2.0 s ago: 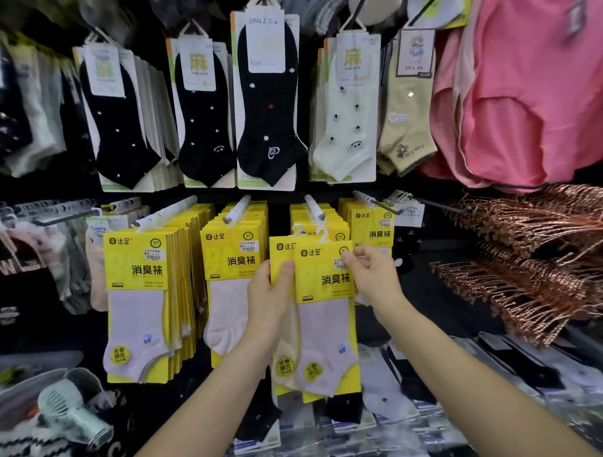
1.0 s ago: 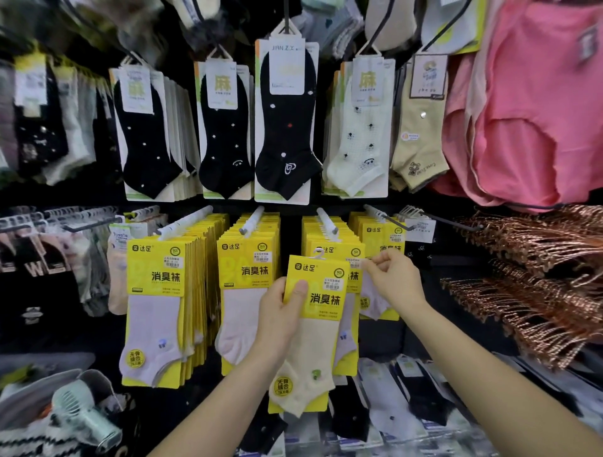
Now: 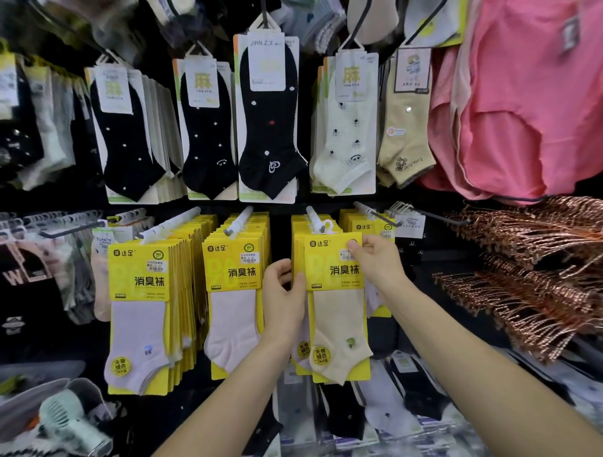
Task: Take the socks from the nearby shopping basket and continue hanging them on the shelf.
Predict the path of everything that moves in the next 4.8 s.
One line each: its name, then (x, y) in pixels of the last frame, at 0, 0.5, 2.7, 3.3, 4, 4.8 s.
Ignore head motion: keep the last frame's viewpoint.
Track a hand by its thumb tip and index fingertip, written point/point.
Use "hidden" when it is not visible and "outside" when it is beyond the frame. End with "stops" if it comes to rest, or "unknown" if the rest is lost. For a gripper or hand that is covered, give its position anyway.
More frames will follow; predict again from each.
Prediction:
cream socks on yellow card: (337, 307) (323, 309) (324, 298) stops
left hand: (299, 271)/(290, 258) (316, 251)/(295, 234) (302, 221)/(323, 224) (307, 237)/(292, 225) (200, 244)/(198, 230) (211, 227)/(228, 237)
right hand: (348, 240)/(345, 249) (334, 254)/(350, 253) (346, 218)/(328, 218) (333, 242)/(340, 226) (250, 255)/(266, 242) (275, 217)/(262, 234)

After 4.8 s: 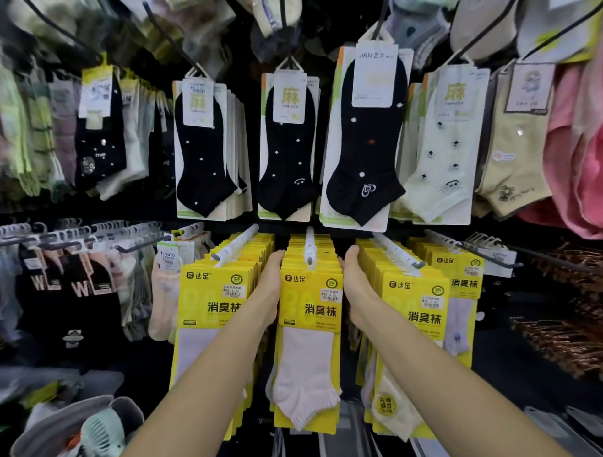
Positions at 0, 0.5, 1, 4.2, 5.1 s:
left hand: (282, 250)/(301, 263) (291, 245)/(304, 253) (284, 267)/(309, 273) (207, 246)/(204, 253) (238, 313)/(240, 283)
right hand: (354, 244)/(330, 260) (345, 241)/(326, 247) (345, 274)/(315, 285) (260, 242)/(239, 252) (309, 328)/(312, 308)

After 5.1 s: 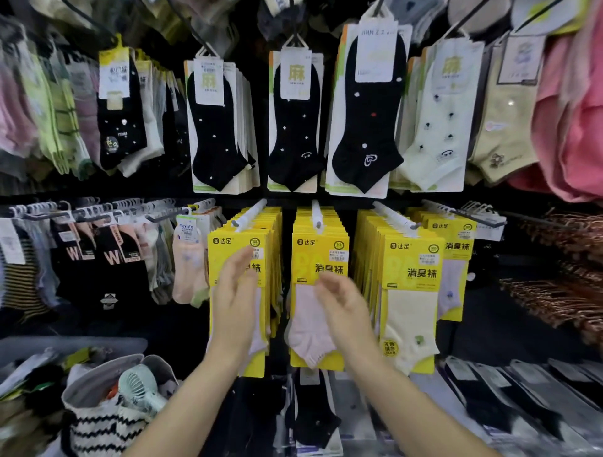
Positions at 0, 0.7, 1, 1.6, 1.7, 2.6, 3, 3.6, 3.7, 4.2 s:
left hand: (258, 270)/(258, 245) (310, 294)/(302, 274) (240, 304)/(245, 283) (218, 312)/(221, 293) (229, 308)/(222, 279) (288, 262)/(292, 274) (291, 273)/(308, 273) (293, 260)/(320, 268) (292, 259)/(320, 270) (368, 298)/(356, 271)
right hand: (320, 282)/(322, 266) (342, 287)/(353, 270) (337, 309)/(335, 291) (260, 339)/(270, 310) (285, 334)/(294, 308) (349, 256)/(334, 267) (328, 276)/(327, 278) (348, 264)/(319, 271) (346, 262)/(317, 275) (425, 305)/(431, 289)

